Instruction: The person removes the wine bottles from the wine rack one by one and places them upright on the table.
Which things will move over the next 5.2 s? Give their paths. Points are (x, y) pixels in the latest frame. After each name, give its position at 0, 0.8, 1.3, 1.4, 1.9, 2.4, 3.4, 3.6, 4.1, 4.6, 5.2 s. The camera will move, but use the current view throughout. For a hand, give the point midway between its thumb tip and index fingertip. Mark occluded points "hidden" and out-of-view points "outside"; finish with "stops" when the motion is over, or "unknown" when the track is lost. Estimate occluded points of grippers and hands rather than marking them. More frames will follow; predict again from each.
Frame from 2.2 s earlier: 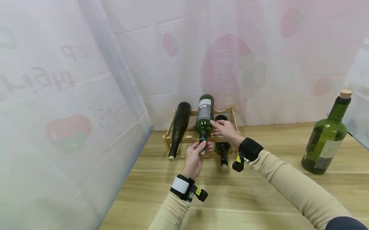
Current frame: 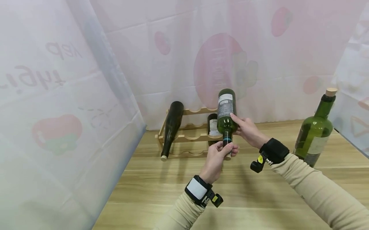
green wine bottle with label and black neck foil: (227, 118) (235, 119) (239, 119) (240, 119) (243, 121) (246, 122) (251, 123) (252, 123) (255, 123) (258, 124) (261, 125)
left hand: (229, 143) (237, 145) (242, 146) (242, 147) (246, 148) (248, 149) (253, 150) (255, 150) (258, 152) (261, 153) (264, 154)
right hand: (225, 117) (234, 118) (238, 119) (239, 119) (242, 120) (244, 122) (250, 123) (251, 123) (255, 123) (257, 124) (260, 126)

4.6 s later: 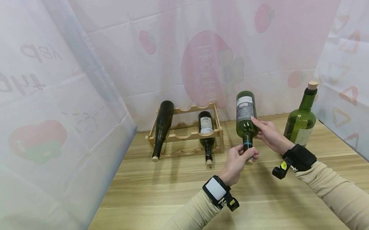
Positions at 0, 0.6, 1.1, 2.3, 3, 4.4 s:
green wine bottle with label and black neck foil: (247, 120) (249, 121) (251, 122) (256, 122) (256, 122) (253, 125)
left hand: (250, 148) (253, 150) (255, 150) (257, 146) (255, 140) (246, 128)
right hand: (246, 120) (248, 122) (250, 122) (249, 139) (248, 134) (249, 121)

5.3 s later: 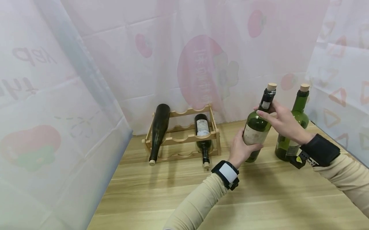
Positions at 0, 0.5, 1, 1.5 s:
green wine bottle with label and black neck foil: (258, 128) (262, 129) (265, 128) (267, 127)
left hand: (251, 136) (256, 136) (259, 136) (262, 136)
right hand: (252, 109) (257, 108) (261, 106) (263, 106)

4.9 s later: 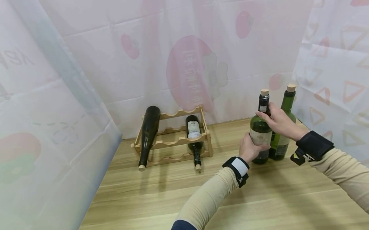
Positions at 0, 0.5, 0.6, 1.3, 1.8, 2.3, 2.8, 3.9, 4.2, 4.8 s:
left hand: (257, 140) (256, 140) (256, 140) (256, 140) (250, 140) (236, 141) (222, 144) (198, 148) (195, 149) (186, 150)
right hand: (256, 111) (256, 112) (256, 112) (259, 112) (262, 127) (246, 135) (232, 138) (215, 139) (214, 139) (210, 140)

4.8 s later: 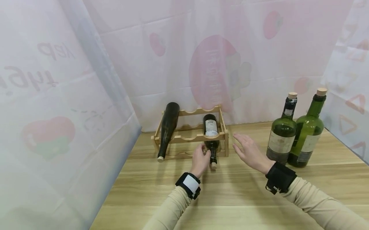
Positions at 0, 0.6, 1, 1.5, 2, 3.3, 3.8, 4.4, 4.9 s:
dark unlabeled tapered wine bottle: (169, 127) (169, 127) (169, 127) (169, 127) (169, 127) (169, 126) (169, 126) (170, 125) (179, 121)
left hand: (202, 147) (194, 148) (189, 148) (180, 151) (168, 155) (161, 140) (164, 141) (165, 142) (173, 140)

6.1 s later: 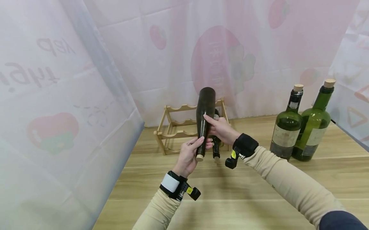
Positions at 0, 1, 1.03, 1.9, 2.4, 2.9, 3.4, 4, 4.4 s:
dark unlabeled tapered wine bottle: (205, 117) (215, 118) (215, 118) (225, 119) (230, 120) (234, 119) (238, 120) (240, 120) (242, 121)
left hand: (201, 136) (214, 139) (214, 139) (227, 141) (233, 142) (237, 142) (241, 144) (243, 144) (244, 145)
right hand: (200, 118) (210, 120) (211, 120) (220, 121) (226, 121) (229, 121) (232, 122) (235, 123) (236, 123)

